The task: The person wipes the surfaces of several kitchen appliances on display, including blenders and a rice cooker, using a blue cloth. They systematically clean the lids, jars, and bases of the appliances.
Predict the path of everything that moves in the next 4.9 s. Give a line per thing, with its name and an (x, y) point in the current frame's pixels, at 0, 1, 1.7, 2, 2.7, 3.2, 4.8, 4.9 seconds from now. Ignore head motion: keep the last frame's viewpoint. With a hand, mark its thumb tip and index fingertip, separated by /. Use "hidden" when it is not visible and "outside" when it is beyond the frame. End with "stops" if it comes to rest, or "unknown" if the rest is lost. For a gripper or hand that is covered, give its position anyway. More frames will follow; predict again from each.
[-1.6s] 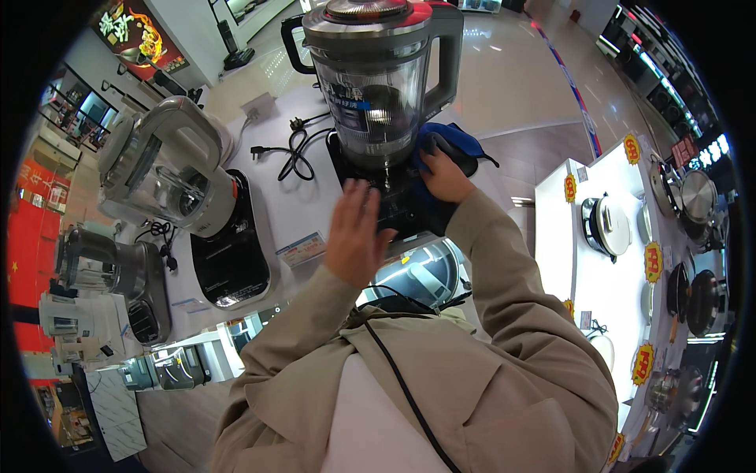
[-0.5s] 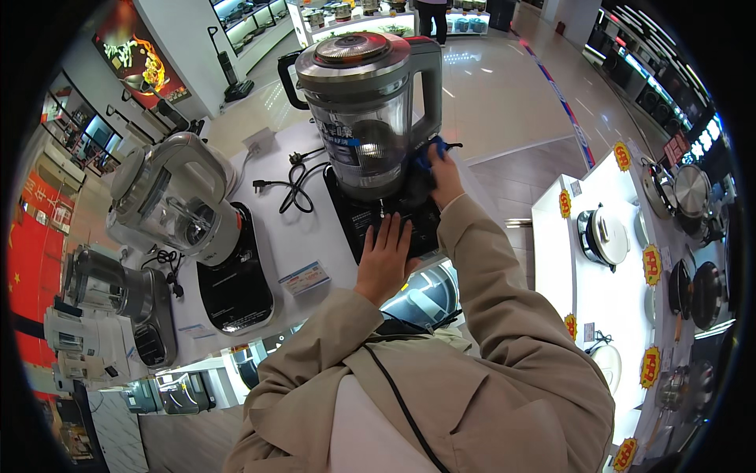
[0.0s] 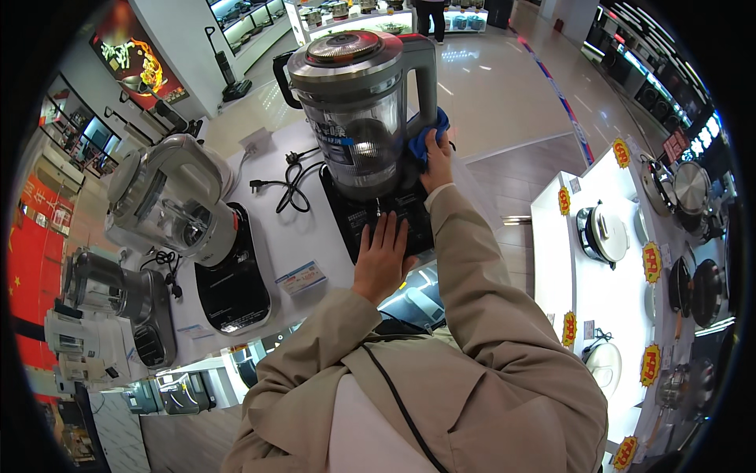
blue cleaning cloth: (426, 136) (450, 128) (429, 78) (415, 42) (433, 129) (418, 125) (401, 164) (404, 139)
right hand: (432, 129)/(427, 122) (472, 111)/(456, 104) (444, 61)/(435, 58) (400, 24)/(403, 29) (441, 115)/(445, 110) (414, 104)/(406, 115) (369, 166)/(409, 136) (365, 144)/(406, 109)

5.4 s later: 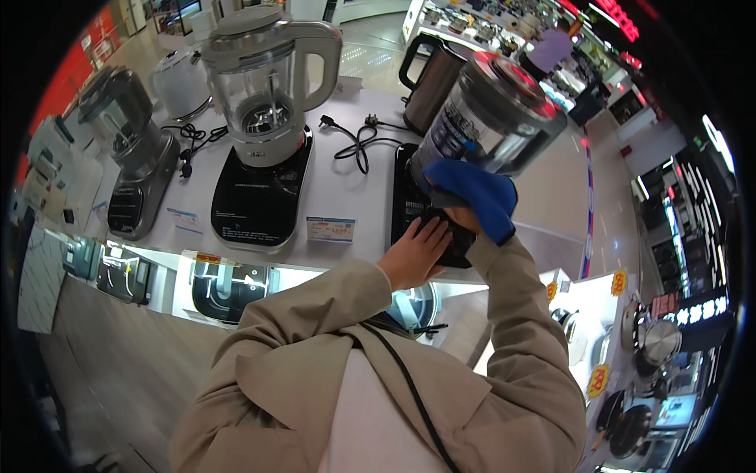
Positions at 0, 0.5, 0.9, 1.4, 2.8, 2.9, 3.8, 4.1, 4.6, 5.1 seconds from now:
blue cleaning cloth: (475, 192) (438, 160) (463, 133) (411, 150) hidden hidden (473, 68) (469, 50) (521, 73) (520, 97)
left hand: (441, 267)/(449, 233) (446, 268)/(451, 236) (445, 264)/(451, 233) (420, 226)/(428, 210) (426, 83)/(432, 86) (437, 59)/(442, 62) (494, 29)/(493, 29) (481, 30)/(469, 40) (543, 90)/(539, 82) (540, 93)/(532, 81)
right hand: (442, 191)/(441, 167) (408, 150)/(413, 136) (422, 125)/(423, 116) (399, 154)/(398, 142) (528, 150)/(526, 139) stops

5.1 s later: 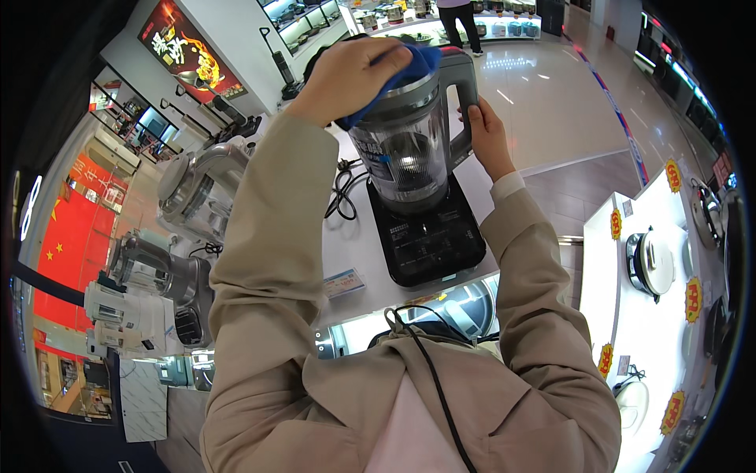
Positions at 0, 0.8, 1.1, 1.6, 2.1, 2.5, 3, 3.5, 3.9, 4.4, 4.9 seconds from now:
blue cleaning cloth: (399, 76) (350, 67) (373, 73) (373, 53) (388, 94) (423, 87) (347, 53) (389, 80) (381, 98) (384, 147) (419, 414)
left hand: (407, 57)/(402, 48) (346, 36)/(344, 45) (432, 76)/(423, 51) (380, 29)/(370, 45) (390, 59)/(367, 49) (436, 46)/(415, 51) (351, 5)/(345, 20) (436, 52)/(414, 53) (426, 80)/(420, 57) (436, 173)/(423, 147) (387, 410)/(404, 383)
right hand: (470, 107)/(464, 95) (466, 104)/(462, 94) (463, 107)/(460, 95) (468, 106)/(463, 94) (467, 107)/(463, 95) (474, 109)/(470, 97) (472, 108)/(467, 95) (472, 107)/(466, 96) (472, 105)/(465, 95) (466, 102)/(459, 91) (486, 350)/(459, 326)

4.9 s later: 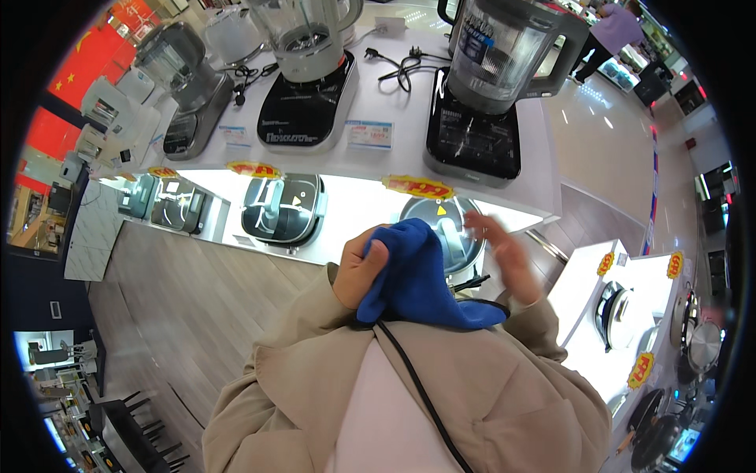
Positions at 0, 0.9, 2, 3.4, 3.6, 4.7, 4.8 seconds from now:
blue cleaning cloth: (413, 277) (449, 319) (465, 238) (465, 233) (461, 237) (469, 268) (448, 260)
left hand: (388, 250)/(408, 238) (410, 310)/(400, 302) (336, 314)/(337, 313) (363, 335)/(364, 333) (364, 293)/(365, 286) (402, 230)/(406, 213) (402, 230)/(406, 214)
right hand: (504, 242)/(481, 212) (487, 288)/(473, 284) (468, 220)/(474, 217) (444, 225)/(447, 214) (446, 219)/(450, 212) (475, 275)/(475, 262) (452, 268)/(445, 258)

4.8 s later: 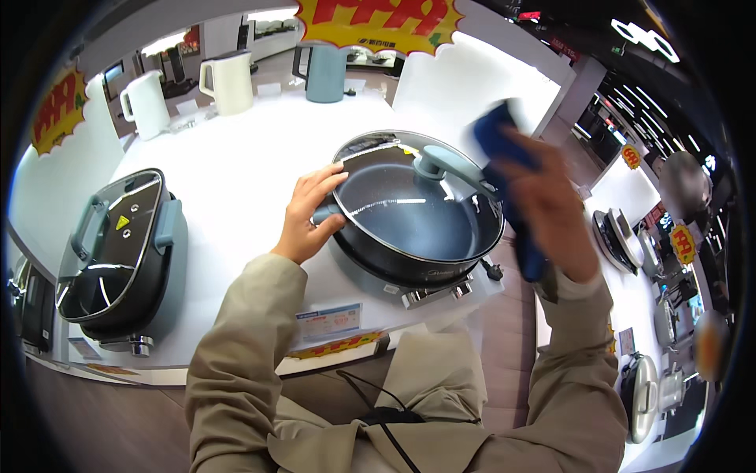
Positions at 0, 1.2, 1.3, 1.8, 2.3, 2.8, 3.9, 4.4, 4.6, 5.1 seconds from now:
blue cleaning cloth: (508, 171) (475, 193) (473, 212) (368, 189) (466, 215) (448, 135) (376, 183) (383, 155) (379, 180) (493, 217)
right hand: (521, 190)/(500, 166) (467, 208)/(471, 174) (467, 229)/(472, 192) (365, 251)/(351, 223) (487, 246)/(474, 231) (462, 156)/(450, 141) (351, 170)/(349, 154) (355, 141)/(363, 136) (356, 173)/(353, 161) (514, 217)/(503, 209)

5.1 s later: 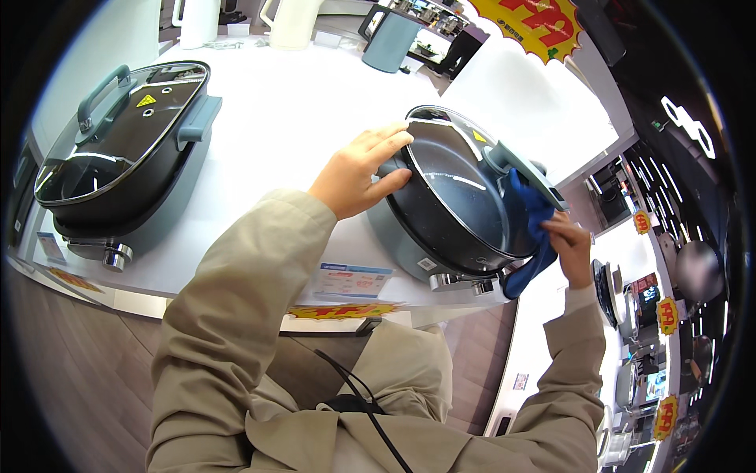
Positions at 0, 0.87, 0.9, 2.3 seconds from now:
blue cleaning cloth: (528, 227) (465, 110) (476, 116) (517, 181)
right hand: (547, 233)/(540, 223) (468, 120)/(451, 111) (477, 125)/(462, 116) (500, 140)/(490, 135)

